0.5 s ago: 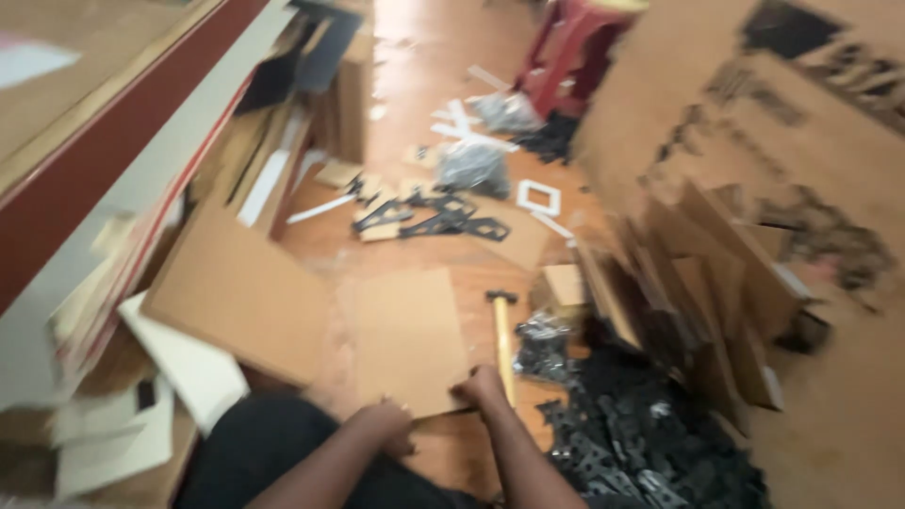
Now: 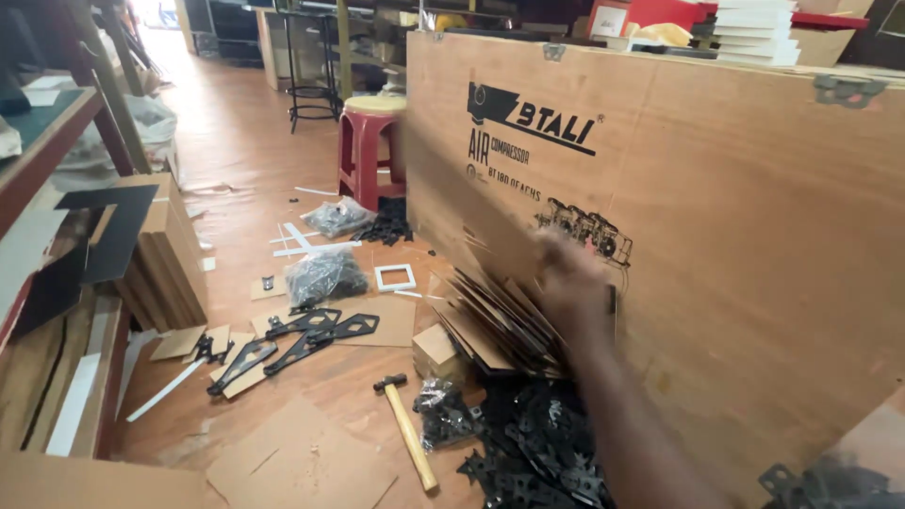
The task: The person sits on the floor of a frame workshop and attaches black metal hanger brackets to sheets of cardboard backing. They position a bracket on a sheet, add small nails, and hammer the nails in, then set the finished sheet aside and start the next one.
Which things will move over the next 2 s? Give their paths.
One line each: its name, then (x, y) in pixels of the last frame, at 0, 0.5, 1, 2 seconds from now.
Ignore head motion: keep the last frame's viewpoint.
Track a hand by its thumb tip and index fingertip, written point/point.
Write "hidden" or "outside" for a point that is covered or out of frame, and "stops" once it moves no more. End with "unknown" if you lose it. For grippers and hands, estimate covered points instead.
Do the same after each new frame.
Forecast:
brown cardboard backing sheet: (474, 205) (577, 285) stops
right hand: (547, 253)/(539, 236) (594, 266)/(589, 271) outside outside

